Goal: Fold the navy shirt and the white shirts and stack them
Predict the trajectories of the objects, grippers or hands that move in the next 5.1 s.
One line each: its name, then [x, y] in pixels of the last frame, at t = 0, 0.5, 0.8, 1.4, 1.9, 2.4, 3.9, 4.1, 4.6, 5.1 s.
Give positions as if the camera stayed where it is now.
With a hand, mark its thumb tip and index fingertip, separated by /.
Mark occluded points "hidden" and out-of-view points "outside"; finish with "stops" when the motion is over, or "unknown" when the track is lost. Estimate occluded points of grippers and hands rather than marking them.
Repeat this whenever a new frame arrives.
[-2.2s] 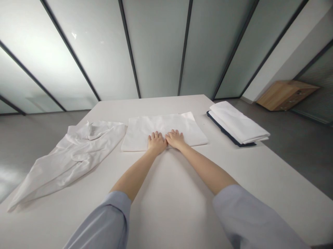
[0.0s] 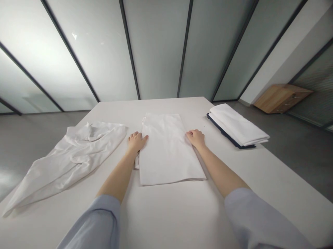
white shirt: [166, 145] [167, 146] [166, 149] [165, 149] [164, 147] [163, 119] [162, 133] [163, 133] [162, 133] [162, 135]
right hand: [187, 133]/[188, 133] [184, 133]/[184, 130] [183, 137]/[182, 128] [183, 140]/[178, 132] [185, 141]/[180, 133] [188, 106]/[188, 104] [183, 144]/[179, 137] [183, 143]/[180, 137] [183, 140]/[181, 137] [184, 136]/[187, 140]

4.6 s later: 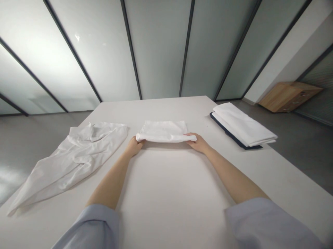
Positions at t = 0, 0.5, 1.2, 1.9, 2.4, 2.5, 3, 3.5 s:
white shirt: [164, 133] [164, 136] [163, 138] [164, 138] [162, 139] [162, 139] [164, 140] [165, 143]
left hand: [144, 141]/[145, 139] [142, 136]/[141, 141] [142, 137]/[138, 131] [164, 138]/[160, 132] [150, 137]/[146, 130] [147, 137]/[142, 130] [136, 134]/[134, 131] [138, 134]/[135, 131]
right hand: [186, 141]/[184, 137] [186, 136]/[189, 140] [187, 138]/[188, 128] [166, 138]/[165, 132] [174, 136]/[174, 131] [174, 136]/[175, 132] [171, 138]/[171, 133] [170, 141]/[170, 139]

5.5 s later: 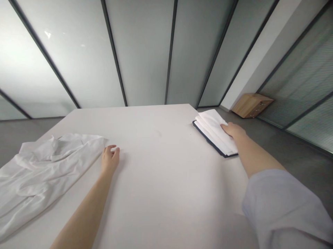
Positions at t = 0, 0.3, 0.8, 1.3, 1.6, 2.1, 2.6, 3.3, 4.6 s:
white shirt: [44, 169] [44, 169] [44, 169] [44, 169] [44, 169] [44, 169] [36, 178] [144, 149] [149, 148]
left hand: [117, 148]/[117, 146] [119, 148]/[120, 146] [125, 151]/[126, 150] [125, 151]/[126, 150] [125, 152]/[126, 150] [127, 155]/[126, 150] [99, 152]/[85, 152] [147, 157]/[146, 145] [135, 155]/[135, 151]
right hand: [219, 125]/[224, 125] [226, 111]/[225, 110] [168, 148]/[168, 148] [170, 149]/[168, 149] [169, 149]/[168, 149] [170, 149]/[168, 148] [169, 149]/[168, 149] [165, 151]/[166, 144] [164, 150]/[171, 142]

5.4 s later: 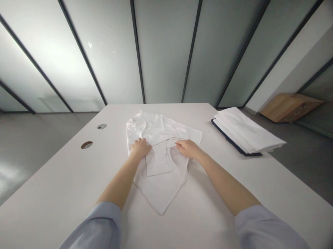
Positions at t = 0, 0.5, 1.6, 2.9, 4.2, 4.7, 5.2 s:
white shirt: [162, 149] [173, 150] [168, 146] [163, 148] [166, 148] [165, 148] [171, 147]
left hand: [150, 145]/[146, 143] [152, 148]/[157, 144] [142, 145]/[140, 138] [134, 151]/[131, 154] [156, 145]/[155, 146] [126, 131]/[120, 123] [147, 143]/[145, 136]
right hand: [177, 146]/[174, 146] [194, 136]/[193, 135] [192, 139]/[196, 142] [183, 143]/[186, 136] [166, 144]/[161, 144] [169, 145]/[166, 145] [232, 121]/[229, 115]

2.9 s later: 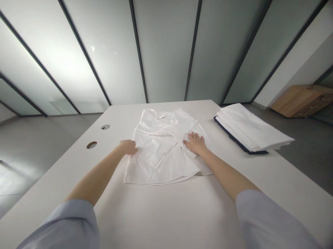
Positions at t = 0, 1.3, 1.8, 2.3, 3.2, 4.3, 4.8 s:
white shirt: [164, 147] [166, 147] [166, 148] [171, 146] [171, 170] [167, 164] [167, 166]
left hand: [136, 150]/[133, 153] [158, 144]/[156, 145] [127, 131]/[122, 123] [149, 142]/[147, 136] [153, 143]/[152, 139] [155, 122]/[151, 115] [159, 142]/[154, 134]
right hand: [184, 141]/[188, 135] [167, 143]/[162, 142] [170, 144]/[167, 144] [235, 118]/[232, 112] [183, 141]/[183, 137] [173, 127]/[173, 119] [179, 143]/[182, 136]

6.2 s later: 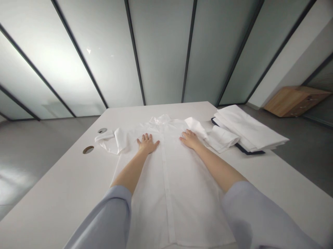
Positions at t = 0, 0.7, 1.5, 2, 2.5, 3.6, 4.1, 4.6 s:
right hand: [181, 138]/[182, 134] [179, 143]/[181, 137] [183, 142]/[181, 139] [213, 139]/[212, 138] [226, 120]/[224, 125] [205, 135]/[203, 136] [201, 137]/[200, 138] [202, 137]/[200, 138]

